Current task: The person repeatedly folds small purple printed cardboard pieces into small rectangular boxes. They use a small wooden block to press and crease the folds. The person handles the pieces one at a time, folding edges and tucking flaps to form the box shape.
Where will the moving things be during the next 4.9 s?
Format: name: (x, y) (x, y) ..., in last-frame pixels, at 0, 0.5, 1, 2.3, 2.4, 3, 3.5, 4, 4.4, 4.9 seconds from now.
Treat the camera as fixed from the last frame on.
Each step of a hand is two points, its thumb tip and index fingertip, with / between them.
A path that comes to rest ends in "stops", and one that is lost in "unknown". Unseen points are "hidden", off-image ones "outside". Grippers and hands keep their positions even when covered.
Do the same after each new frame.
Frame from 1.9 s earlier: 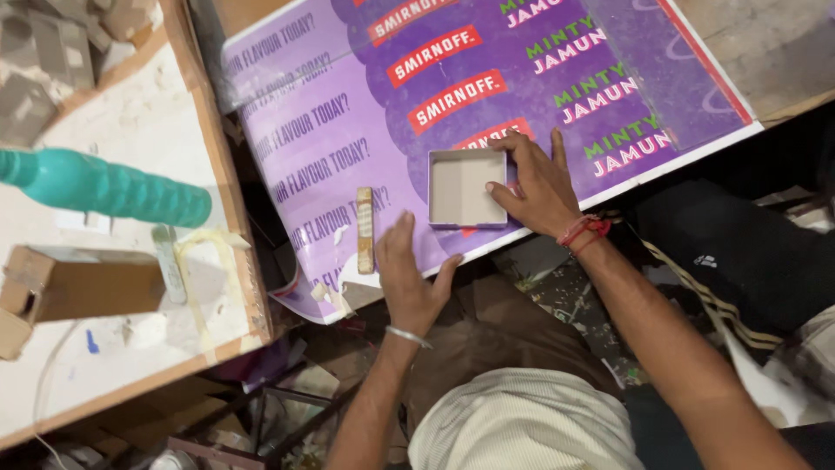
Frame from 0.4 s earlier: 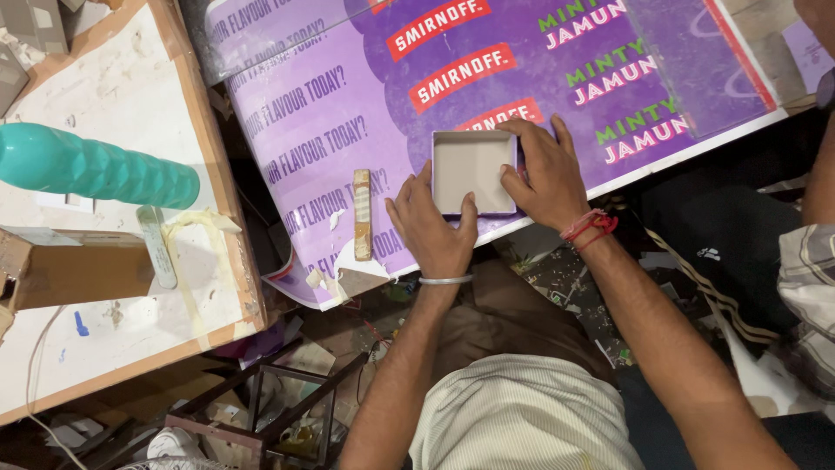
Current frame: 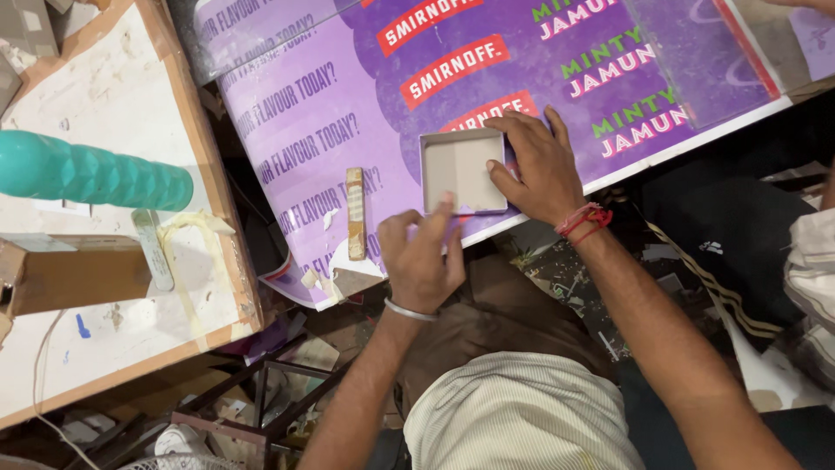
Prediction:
small purple cardboard box: (463, 172) (459, 170) (460, 173) (462, 182) (459, 175) (423, 173) (410, 186) (402, 194) (404, 190) (403, 186)
small wooden block: (355, 213) (355, 213) (355, 213) (356, 199) (360, 188) (425, 209) (390, 195) (388, 184) (384, 188) (392, 171)
left hand: (452, 225)/(442, 188) (452, 223)/(472, 180) (461, 231)/(479, 180) (372, 200)/(341, 179) (373, 196)/(350, 174) (424, 227)/(427, 197) (387, 210)/(392, 189) (394, 193)/(390, 189) (380, 211)/(383, 201) (393, 194)/(392, 174)
right hand: (492, 167)/(493, 123) (489, 164)/(490, 122) (488, 162)/(485, 121) (488, 166)/(505, 108) (487, 175)/(511, 113) (437, 193)/(419, 154) (379, 184)/(374, 141) (391, 192)/(379, 162) (390, 186)/(382, 155) (387, 181)/(379, 153)

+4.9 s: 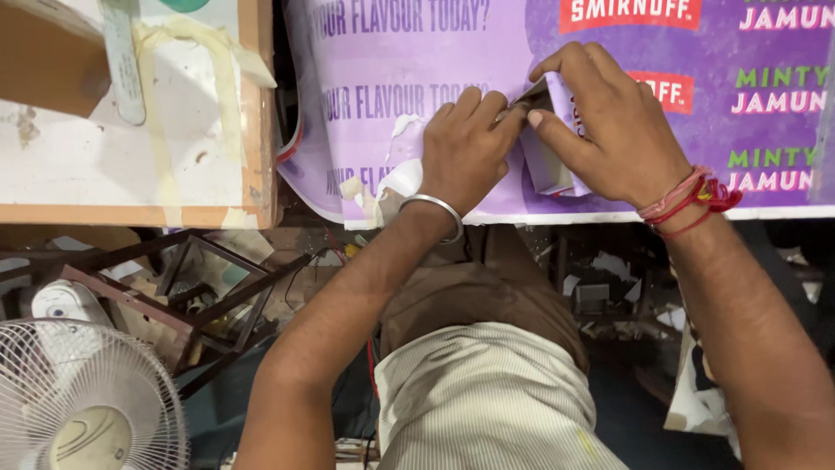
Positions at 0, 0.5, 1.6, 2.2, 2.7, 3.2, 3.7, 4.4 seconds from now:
small purple cardboard box: (553, 134) (558, 131) (566, 128) (564, 135) (598, 164) (591, 175) (589, 169) (589, 158)
small wooden block: (521, 104) (530, 161) (552, 178) (547, 164) (557, 170) (549, 180) (554, 180) (562, 180)
left hand: (498, 132)/(519, 109) (497, 177)/(525, 161) (513, 199)/(555, 178) (511, 182)/(547, 156) (524, 184)/(546, 164) (531, 192)/(538, 183) (540, 197)/(555, 181) (550, 178)/(545, 176)
right hand: (539, 120)/(545, 77) (536, 112)/(549, 69) (545, 114)/(561, 74) (541, 115)/(563, 71) (600, 182)/(635, 140) (588, 203)/(630, 190) (585, 200)/(633, 181) (602, 212)/(619, 170)

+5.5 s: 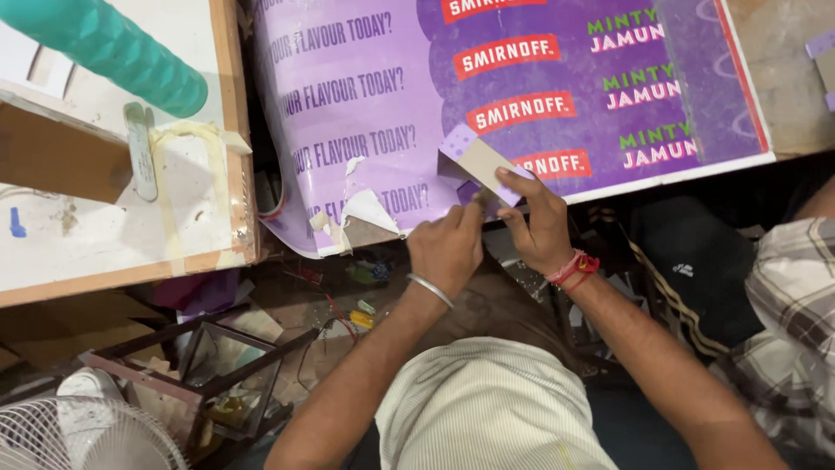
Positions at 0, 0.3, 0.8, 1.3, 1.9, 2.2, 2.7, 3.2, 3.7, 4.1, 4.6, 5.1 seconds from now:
small purple cardboard box: (480, 170) (482, 159) (490, 158) (487, 166) (486, 173) (481, 165) (482, 167) (478, 163) (477, 165) (505, 160) (507, 180) outside
small wooden block: (478, 200) (484, 197) (467, 185) (451, 173) (453, 180) (479, 194) (455, 181) (444, 166) (475, 189) (441, 178) (377, 144) (380, 137)
left hand: (480, 222)/(478, 206) (482, 223)/(478, 202) (487, 211)/(483, 182) (452, 193)/(454, 172) (457, 194)/(457, 181) (471, 212)/(477, 192) (451, 199)/(453, 187) (453, 177)/(451, 170) (475, 199)/(476, 193) (446, 190)/(438, 165) (387, 153)/(369, 133) (388, 143)/(370, 121)
right hand: (497, 211)/(505, 177) (494, 207)/(504, 171) (486, 180)/(493, 119) (500, 207)/(517, 159) (500, 208)/(517, 163) (498, 205)/(515, 158) (498, 208)/(515, 158) (493, 205)/(513, 159) (490, 204)/(513, 157) (518, 194)/(552, 136) (542, 177)/(537, 141) (512, 129)/(516, 72)

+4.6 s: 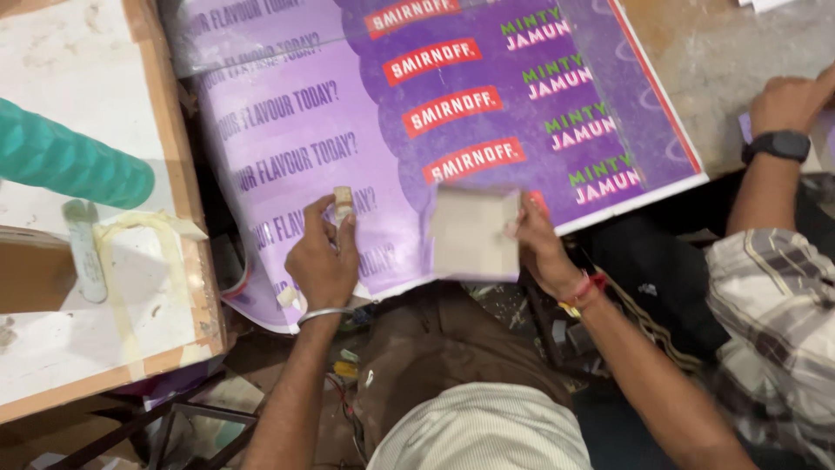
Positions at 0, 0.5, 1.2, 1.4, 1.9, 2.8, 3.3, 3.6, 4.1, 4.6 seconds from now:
small purple cardboard box: (475, 232) (421, 82) hidden hidden hidden hidden hidden hidden hidden hidden
small wooden block: (342, 211) (343, 205) (350, 205) (350, 202) (357, 198) (357, 200) (364, 200) (363, 200) (361, 202) (373, 205)
small purple cardboard box: hidden hidden hidden hidden hidden (544, 95) (544, 95) (544, 95) (544, 95) (545, 128)
left hand: (353, 219)/(333, 201) (353, 210)/(332, 190) (359, 209)/(340, 191) (361, 208)/(342, 190) (367, 209)/(348, 189) (367, 203)/(347, 184) (373, 206)/(354, 187) (372, 206)/(353, 186) (371, 208)/(352, 189) (373, 212)/(329, 174)
right hand: (507, 228)/(499, 190) (469, 202)/(467, 140) (460, 196)/(453, 187) (442, 214)/(437, 207) (435, 229)/(434, 225) (419, 229)/(414, 186) (429, 223)/(428, 187) (429, 224)/(428, 190) (429, 223)/(429, 190) (532, 175)/(543, 162)

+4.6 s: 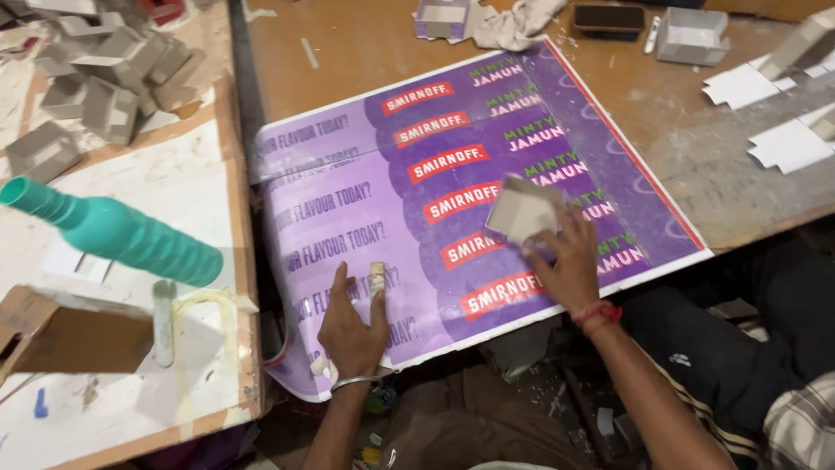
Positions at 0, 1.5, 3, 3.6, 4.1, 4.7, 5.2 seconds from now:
small wooden block: (377, 285) (360, 301) (387, 291) (425, 286) (427, 284) (425, 288) (439, 307)
small purple cardboard box: (524, 213) (442, 285) (459, 294) (445, 279) (431, 288) stops
left hand: (378, 291)/(340, 260) (431, 321)/(425, 292) (387, 303)/(374, 291) (415, 315)/(424, 284) (425, 300)/(428, 283) (422, 322)/(430, 295) (429, 340)/(437, 306)
right hand: (520, 252)/(529, 241) (445, 320)/(451, 309) (481, 284)/(479, 257) (460, 291)/(430, 254) (432, 291)/(424, 257) (435, 293)/(427, 264) (435, 295)/(429, 265)

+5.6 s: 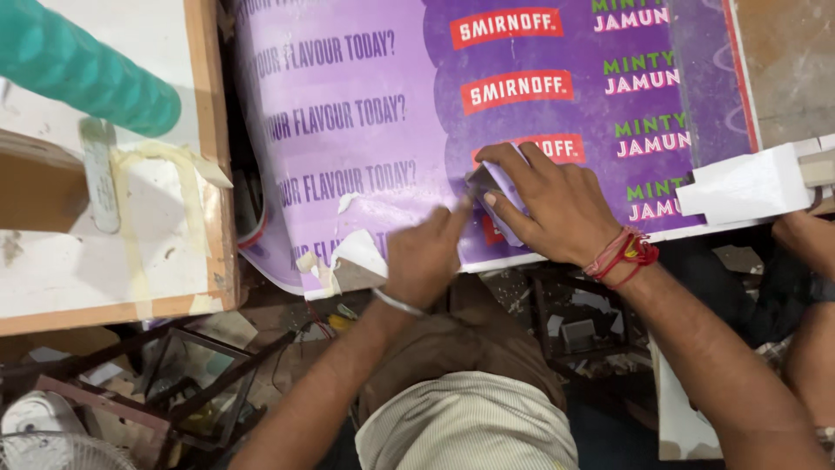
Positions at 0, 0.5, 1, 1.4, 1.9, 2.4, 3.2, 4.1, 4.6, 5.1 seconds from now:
small wooden block: (470, 197) (468, 193) (508, 241) (472, 224) (484, 231) (501, 233) (502, 238) (511, 241) (517, 245) (446, 206)
small purple cardboard box: (497, 198) (492, 194) (502, 200) (530, 212) (522, 223) (524, 222) (522, 218) (521, 212) (521, 209) (483, 190)
left hand: (452, 235)/(471, 198) (458, 221)/(473, 193) (492, 260)/(503, 242) (474, 232)/(472, 199) (474, 249)/(486, 224) (495, 246)/(494, 236) (508, 257)/(502, 248) (510, 260)/(509, 251) (517, 269)/(515, 250) (449, 215)/(444, 204)
right hand: (490, 202)/(488, 156) (484, 198)/(484, 154) (496, 194)/(497, 152) (526, 237)/(561, 227) (533, 231)/(561, 239) (531, 233)/(561, 234) (528, 244)/(561, 228) (527, 242)/(559, 224) (534, 231)/(562, 218) (516, 211)/(553, 183)

